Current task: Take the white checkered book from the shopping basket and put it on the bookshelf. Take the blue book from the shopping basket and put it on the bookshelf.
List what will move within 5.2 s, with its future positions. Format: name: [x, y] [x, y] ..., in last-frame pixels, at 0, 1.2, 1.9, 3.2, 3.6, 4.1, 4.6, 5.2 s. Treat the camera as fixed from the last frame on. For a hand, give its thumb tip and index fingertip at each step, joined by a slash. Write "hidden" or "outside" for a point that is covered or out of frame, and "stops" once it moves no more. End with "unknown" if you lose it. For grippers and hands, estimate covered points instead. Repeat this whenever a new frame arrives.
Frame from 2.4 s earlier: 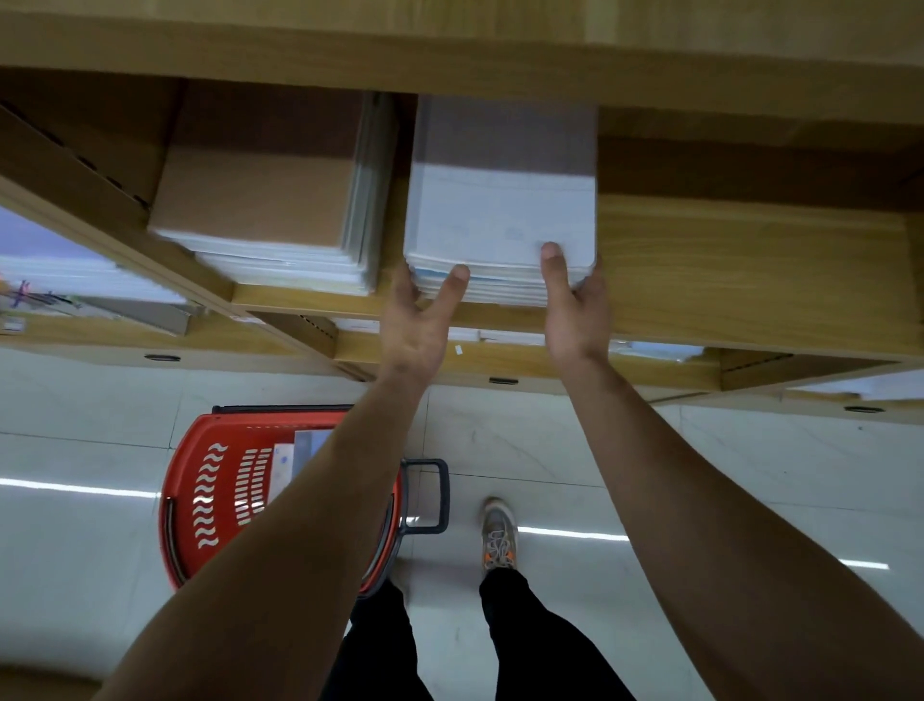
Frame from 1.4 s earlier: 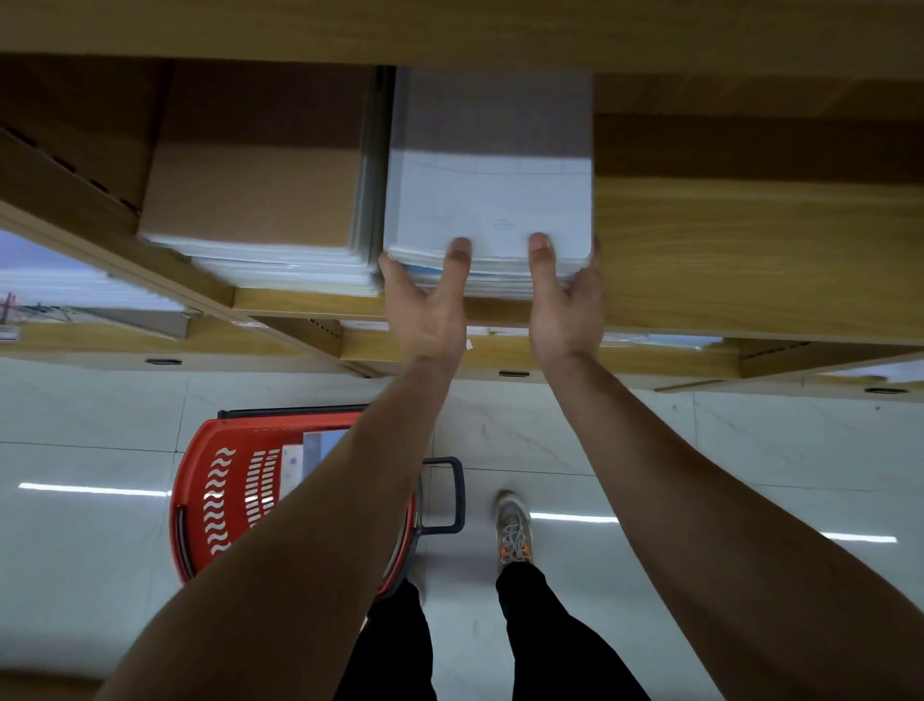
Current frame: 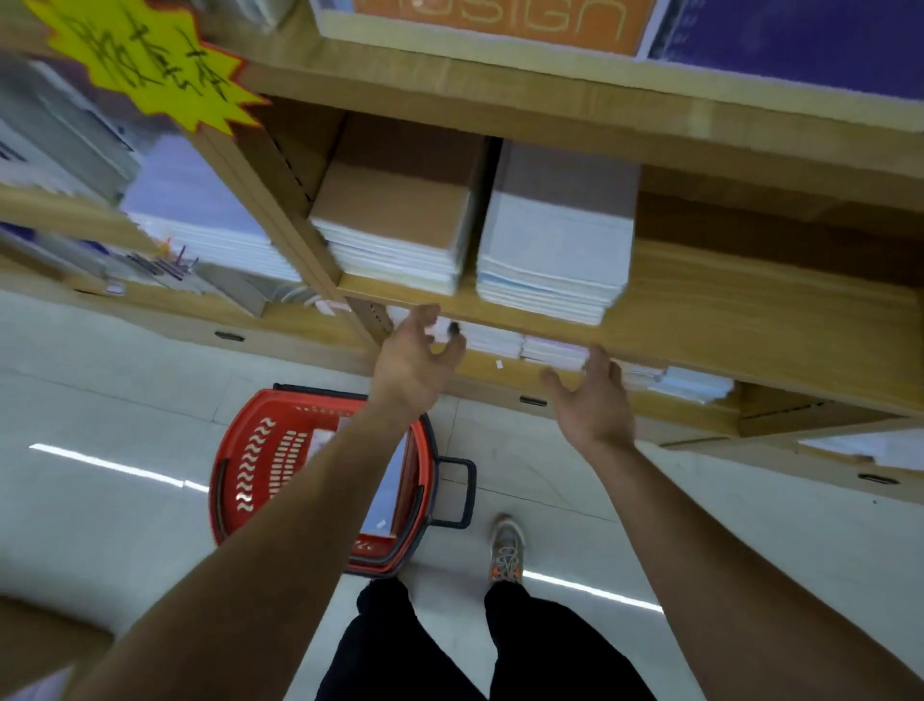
blue book with gray spine: [381, 489] [351, 465] [339, 466] [321, 462] [338, 452] [563, 446] [786, 400] [759, 315]
left hand: [462, 337]/[441, 314] [344, 485]/[333, 481] [338, 486]/[321, 487] [319, 478]/[303, 466] [335, 470]/[315, 443] [525, 448]/[500, 408] [713, 399]/[684, 362] [699, 316]/[654, 305]
right hand: [545, 368]/[594, 343] [373, 486]/[397, 451] [364, 490]/[392, 452] [345, 472]/[361, 465] [376, 454]/[388, 433] [586, 432]/[602, 413] [785, 399]/[784, 395] [771, 315]/[769, 322]

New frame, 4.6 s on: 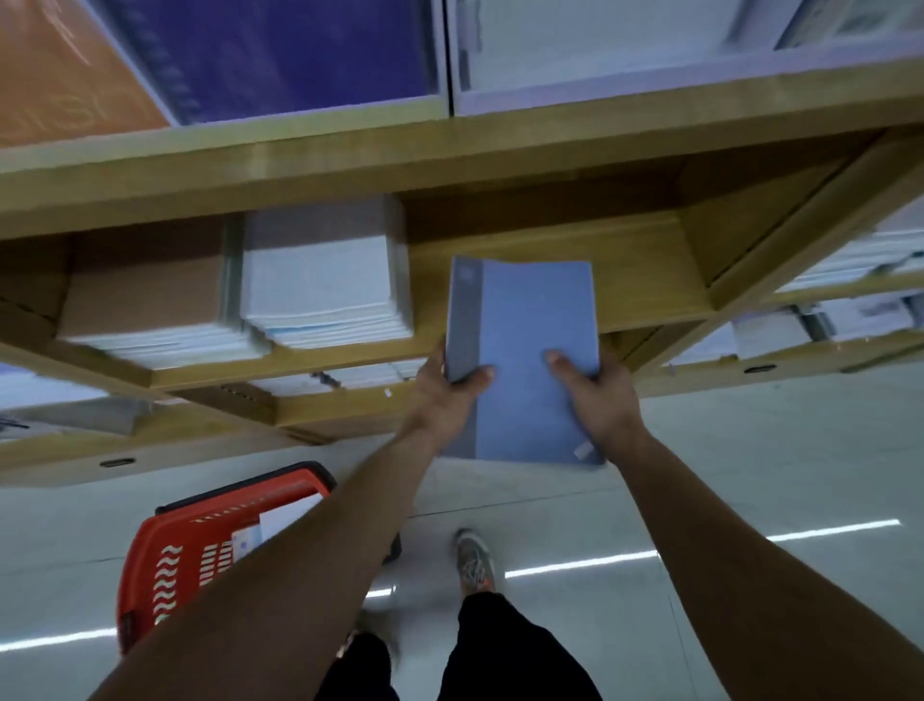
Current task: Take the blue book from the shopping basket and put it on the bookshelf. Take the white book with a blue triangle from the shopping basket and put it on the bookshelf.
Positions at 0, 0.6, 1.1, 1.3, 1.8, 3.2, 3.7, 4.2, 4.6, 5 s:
blue book with gray spine: [523, 360] [504, 289] [498, 243] [494, 235] [500, 233] stops
left hand: [496, 375]/[469, 349] [482, 300]/[451, 301] [494, 268]/[457, 263] [485, 265]/[455, 253] [482, 279]/[449, 258] [480, 302]/[454, 284] [352, 510]/[343, 506] [171, 638]/[174, 634] [199, 623]/[202, 619] [252, 580]/[248, 575]
right hand: [550, 353]/[563, 346] [539, 278]/[551, 282] [539, 249]/[542, 244] [537, 236]/[544, 233] [547, 260]/[551, 249] [534, 298]/[553, 250] [439, 483]/[453, 442] [246, 585]/[262, 558] [263, 579]/[274, 556] [305, 546]/[315, 523]

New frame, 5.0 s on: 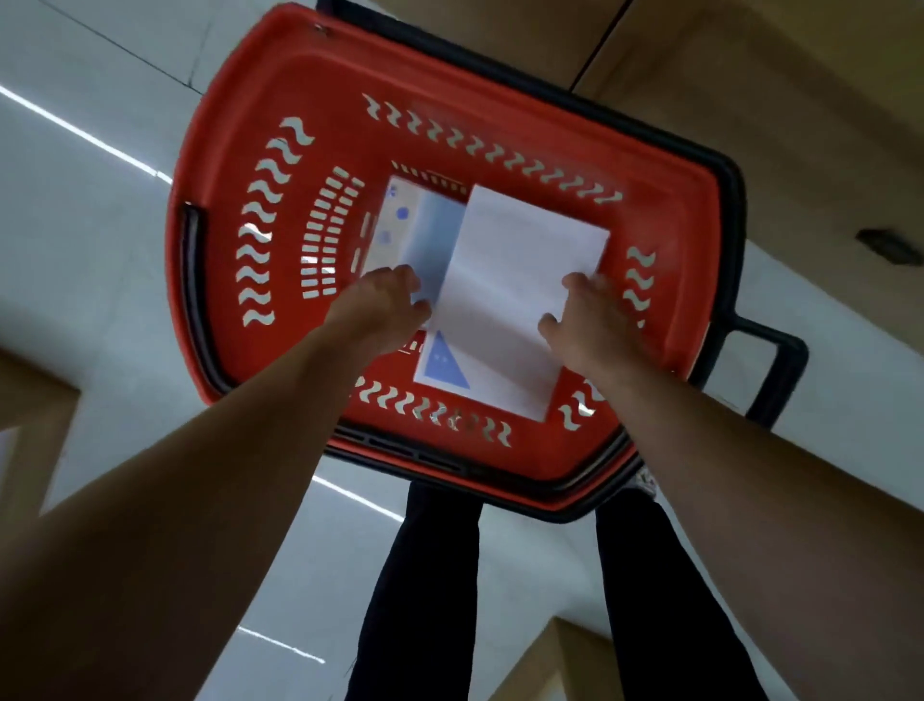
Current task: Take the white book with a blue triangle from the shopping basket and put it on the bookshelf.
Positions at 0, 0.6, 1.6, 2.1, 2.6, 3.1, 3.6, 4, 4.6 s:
white book with blue triangle: [511, 301] [513, 295] [514, 325] hidden hidden hidden hidden hidden hidden
left hand: [427, 300]/[413, 281] [490, 296]/[453, 267] [465, 320]/[383, 243] unknown
right hand: [547, 312]/[571, 279] [522, 312]/[598, 282] [554, 317]/[638, 242] unknown

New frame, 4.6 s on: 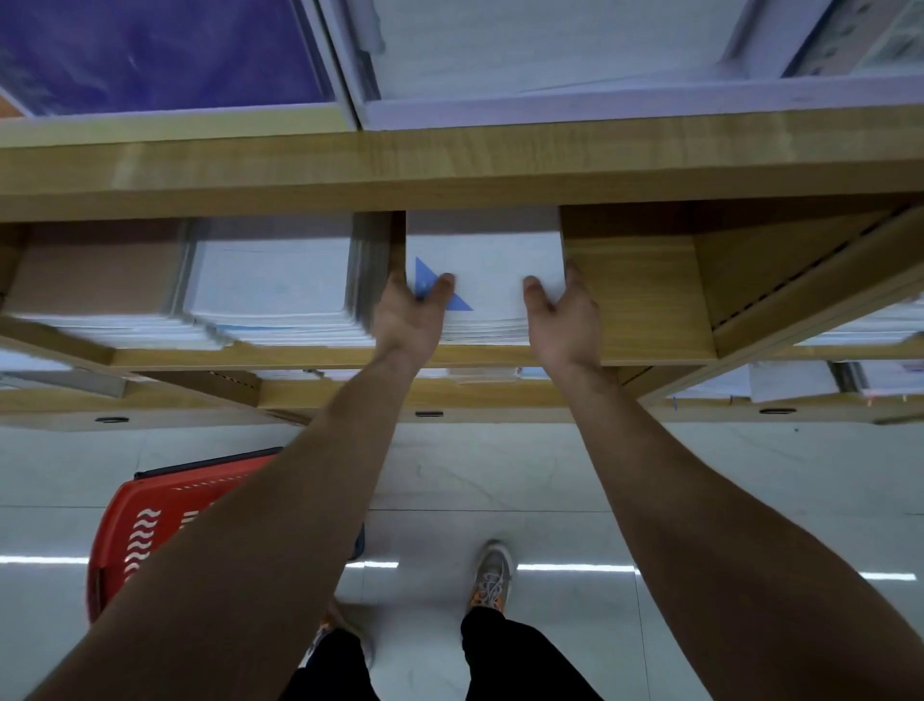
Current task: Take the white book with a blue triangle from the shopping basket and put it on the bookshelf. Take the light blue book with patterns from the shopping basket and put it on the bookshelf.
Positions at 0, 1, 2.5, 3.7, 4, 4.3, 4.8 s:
white book with blue triangle: [484, 260] [487, 261] [482, 241] stops
light blue patterned book: [237, 521] [237, 521] [237, 521] [248, 534] stops
left hand: [449, 272]/[427, 283] [456, 269]/[419, 261] outside [261, 546]/[245, 568] [263, 545]/[243, 570] [248, 541]/[244, 570] [246, 535]/[229, 555]
right hand: [530, 275]/[547, 266] [530, 268]/[545, 268] [24, 603]/[75, 532] [264, 519]/[258, 489] [270, 524]/[261, 490] [271, 534]/[273, 495] [266, 518]/[280, 488]

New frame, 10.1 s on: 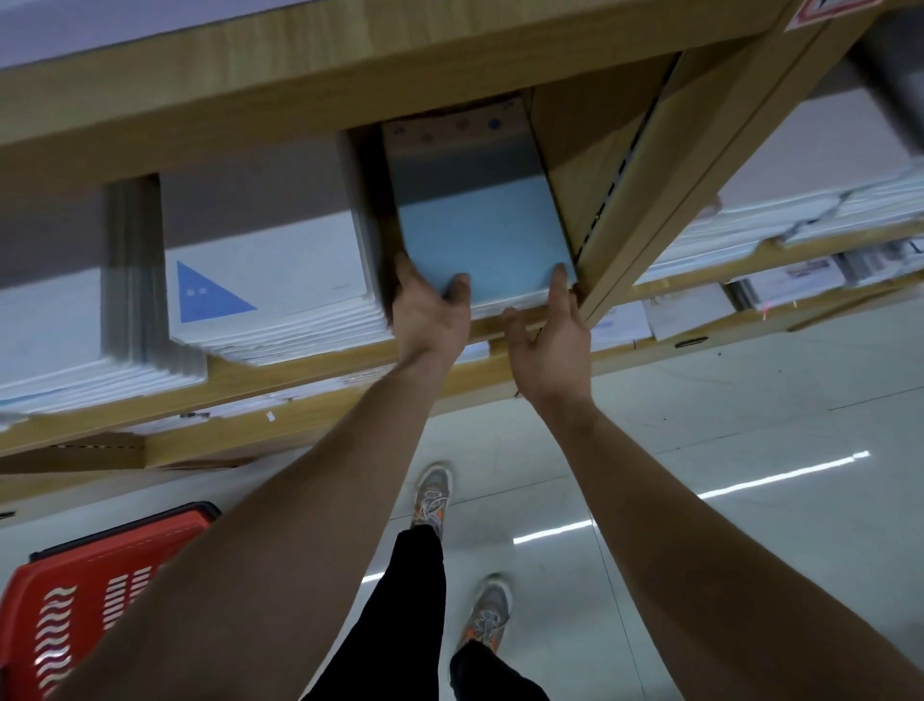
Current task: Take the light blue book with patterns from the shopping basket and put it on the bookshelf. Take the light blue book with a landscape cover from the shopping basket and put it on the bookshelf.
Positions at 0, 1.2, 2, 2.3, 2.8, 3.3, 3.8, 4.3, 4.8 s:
left hand: [460, 270]/[408, 251] [382, 490]/[349, 434] outside outside [103, 687]/[97, 690] [213, 606]/[199, 631] [210, 591]/[215, 618] [214, 587]/[217, 615] [204, 591]/[212, 611]
right hand: [513, 303]/[562, 264] [491, 444]/[512, 371] outside outside [110, 630]/[115, 598] [211, 575]/[198, 547] [219, 587]/[213, 544] [214, 589]/[228, 541] [200, 592]/[219, 552]

